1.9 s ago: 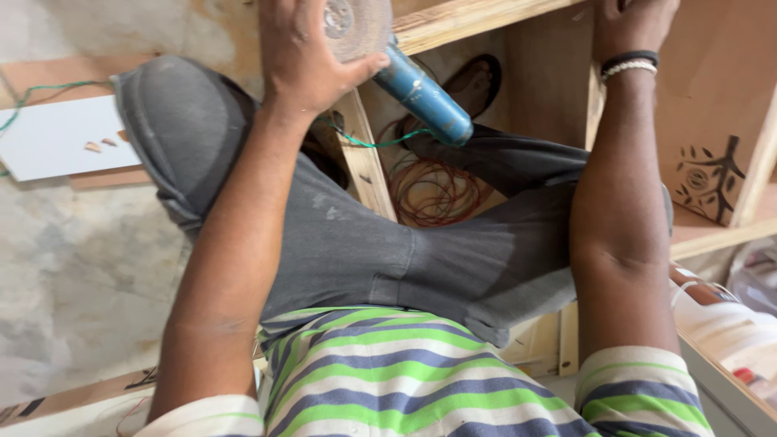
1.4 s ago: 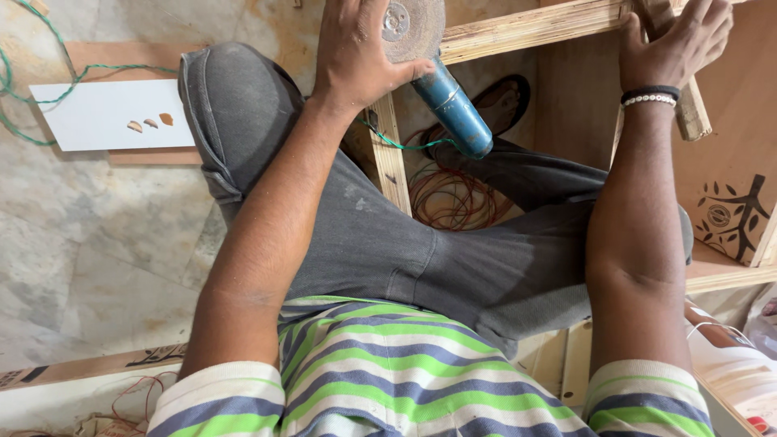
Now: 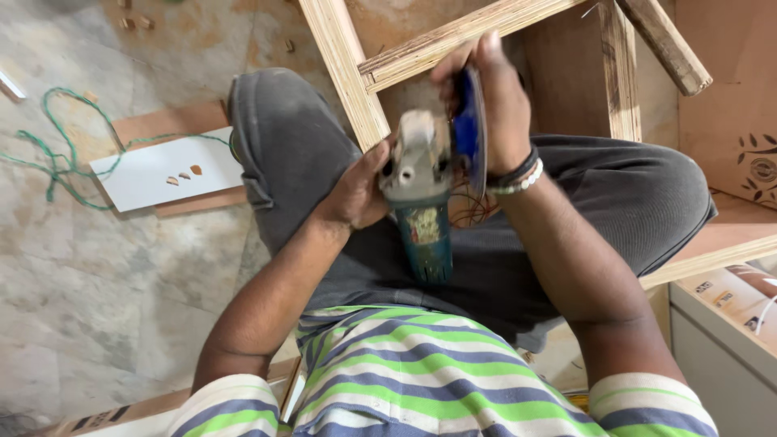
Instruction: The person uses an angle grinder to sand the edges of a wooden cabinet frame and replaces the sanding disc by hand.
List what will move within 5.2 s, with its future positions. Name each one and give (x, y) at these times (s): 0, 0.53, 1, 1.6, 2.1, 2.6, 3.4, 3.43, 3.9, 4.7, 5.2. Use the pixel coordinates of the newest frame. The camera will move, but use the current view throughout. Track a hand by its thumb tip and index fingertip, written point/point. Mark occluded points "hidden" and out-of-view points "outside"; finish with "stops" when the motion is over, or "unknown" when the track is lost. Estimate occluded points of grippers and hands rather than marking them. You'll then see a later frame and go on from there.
blue angle grinder: (421, 200) (423, 206) (427, 212) (412, 215) (423, 226) (420, 231) (405, 171) (403, 172) (429, 131) (480, 116) (465, 121)
worn pale sanding disc: (478, 131) (468, 143) (478, 155) (453, 153) (445, 204) (438, 204) (453, 97) (453, 102) (519, 76) (576, 43) (566, 42)
left hand: (382, 145)/(428, 122) (388, 168)/(427, 139) (391, 175)/(430, 153) (369, 162)/(416, 152) (373, 161)/(423, 150) (379, 153)/(428, 139) (353, 96)/(406, 77) (360, 97)/(414, 79) (406, 95)/(458, 79) (466, 56)/(516, 50) (457, 64)/(502, 59)
right hand: (495, 34)/(438, 78) (467, 61)/(430, 107) (477, 77)/(454, 126) (489, 69)/(438, 109) (460, 143)/(453, 141) (438, 168)/(444, 145) (472, 112)/(447, 30) (472, 120)/(451, 33) (512, 103)/(485, 35) (548, 54)/(526, 21) (542, 35)/outside

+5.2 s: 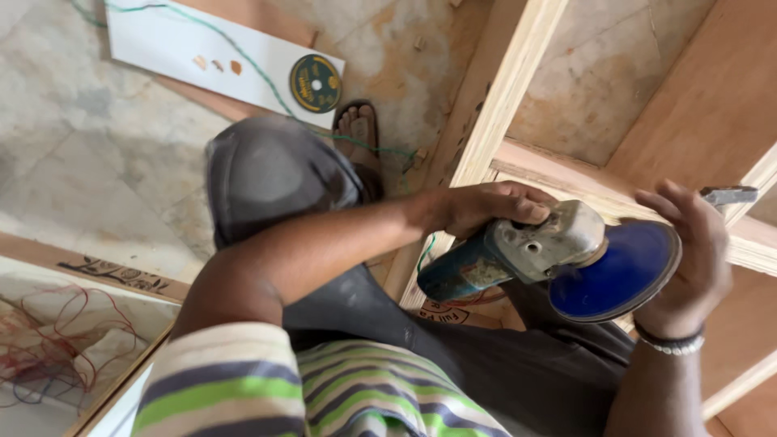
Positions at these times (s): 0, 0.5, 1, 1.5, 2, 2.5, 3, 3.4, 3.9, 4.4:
blue angle grinder: (504, 252) (503, 176) (506, 160) (467, 183) (453, 204) (365, 120) (343, 103) (352, 105) (352, 93) (357, 97)
worn pale sanding disc: (624, 276) (619, 168) (591, 118) (530, 186) (525, 199) (403, 86) (367, 77) (365, 72) (367, 59) (367, 62)
round metal lock nut: hidden hidden hidden hidden hidden (403, 90) (366, 79) (365, 72) (366, 60) (368, 62)
left hand: (541, 217)/(565, 233) (516, 137)/(548, 143) (480, 112)/(531, 117) (446, 128)/(493, 147) (456, 146)/(492, 173) (371, 73)/(389, 88) (344, 69)/(350, 79) (364, 62)/(358, 51) (355, 69)/(350, 74) (361, 70)/(351, 43)
right hand: (612, 253)/(668, 213) (616, 127)/(624, 111) (597, 107)/(569, 87) (555, 162)/(563, 105) (532, 193)/(510, 182) (406, 82)/(419, 77) (363, 74)/(379, 60) (367, 71)/(382, 56) (370, 65)/(387, 46) (370, 61)/(375, 35)

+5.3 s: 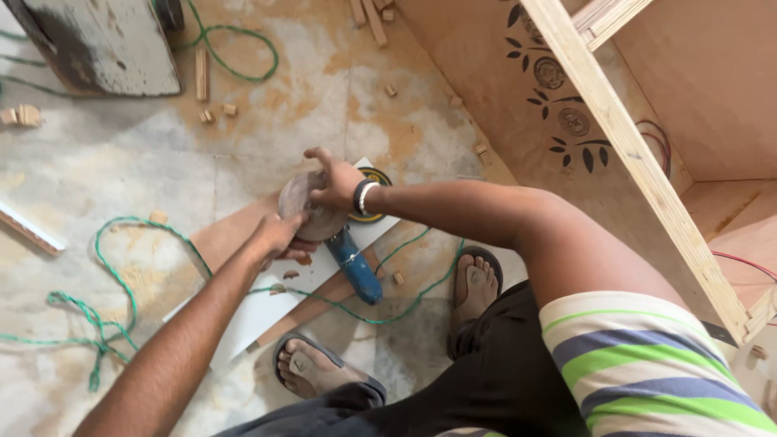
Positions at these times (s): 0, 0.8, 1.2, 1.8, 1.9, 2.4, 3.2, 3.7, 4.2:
blue angle grinder: (342, 249) (344, 248) (328, 247) (332, 256) (326, 253) (287, 270) (262, 290) (266, 292) (255, 293)
worn pale sanding disc: (312, 206) (298, 213) (299, 214) (299, 218) (294, 214) (300, 218) (291, 223) stops
round metal lock nut: hidden (295, 215) (299, 215) (297, 220) (294, 217) (299, 220) (290, 226) (284, 228) (282, 230)
left hand: (304, 213)/(308, 228) (291, 220)/(286, 216) (292, 218)/(266, 206) (293, 222)/(269, 222) (287, 217)/(259, 218) (284, 216)/(261, 213) (278, 226)/(261, 227) stops
right hand: (313, 196)/(306, 153) (303, 204)/(306, 163) (306, 214)/(308, 172) (300, 215)/(303, 172) (298, 212)/(301, 173) (307, 216)/(301, 177) (306, 235)/(287, 223) (313, 239)/(297, 246) (321, 244)/(286, 236)

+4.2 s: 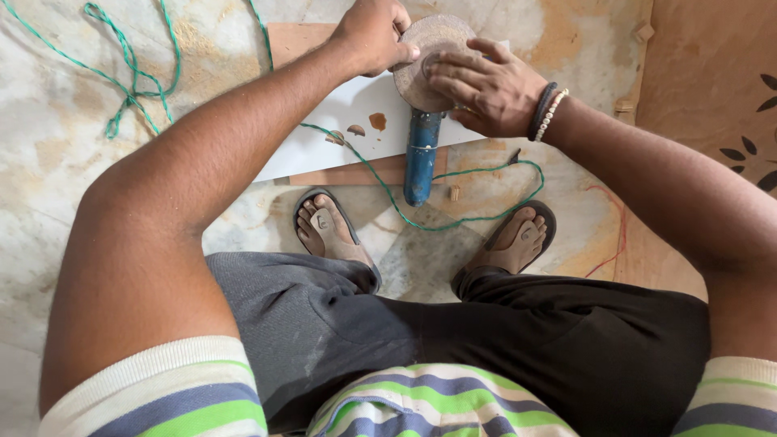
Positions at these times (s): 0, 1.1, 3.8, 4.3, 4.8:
blue angle grinder: (425, 129) (447, 109) stops
worn pale sanding disc: (436, 63) (443, 65) hidden outside outside
dark sanding disc with green printed back: hidden (484, 91) outside outside (507, 12)
round metal lock nut: (433, 67) hidden hidden outside outside
left hand: (417, 55)/(404, 40) (433, 93)/(419, 23) outside outside (512, 6)/outside
right hand: (455, 116)/(433, 78) (501, 40)/(498, 49) outside outside outside

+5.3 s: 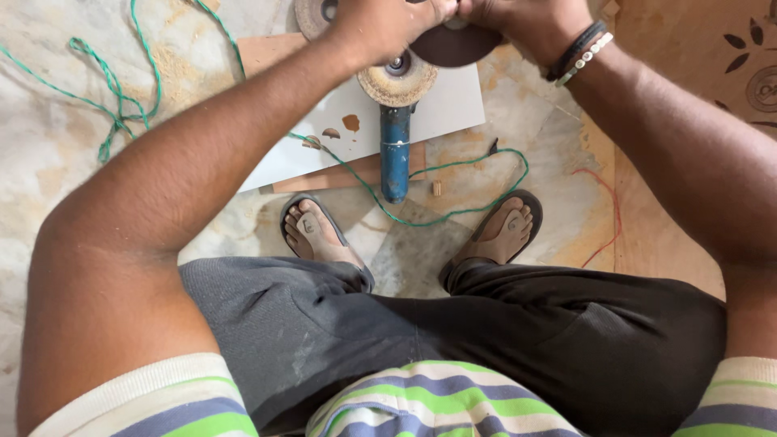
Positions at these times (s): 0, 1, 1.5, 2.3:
dark sanding disc with green printed back: (455, 22) (420, 93) (426, 100) (430, 76)
round metal lock nut: (455, 18) (419, 93) (425, 101) (426, 68)
right hand: (466, 7)/(469, 2) (437, 100)/(453, 61) (433, 105)/(443, 75) (434, 68)/(443, 54)

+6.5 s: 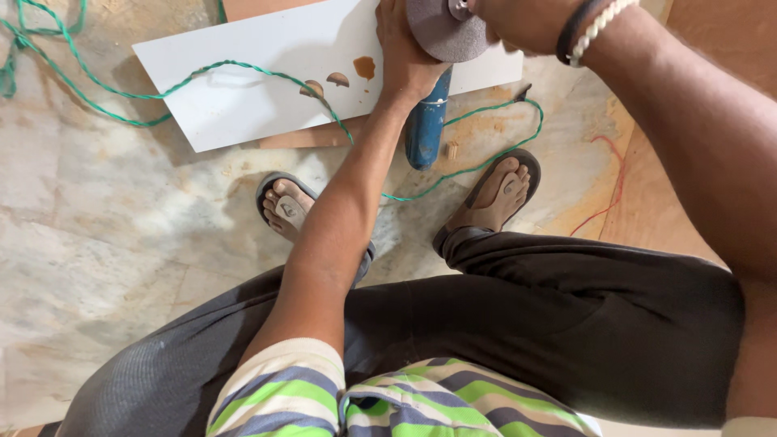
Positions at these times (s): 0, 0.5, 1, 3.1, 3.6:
dark sanding disc with green printed back: (453, 15) (467, 13) (478, 2) outside outside
round metal lock nut: (460, 6) (467, 4) (475, 1) hidden outside
left hand: (462, 42)/outside (473, 48)/outside (469, 49)/outside (462, 29)/outside (463, 26)/outside

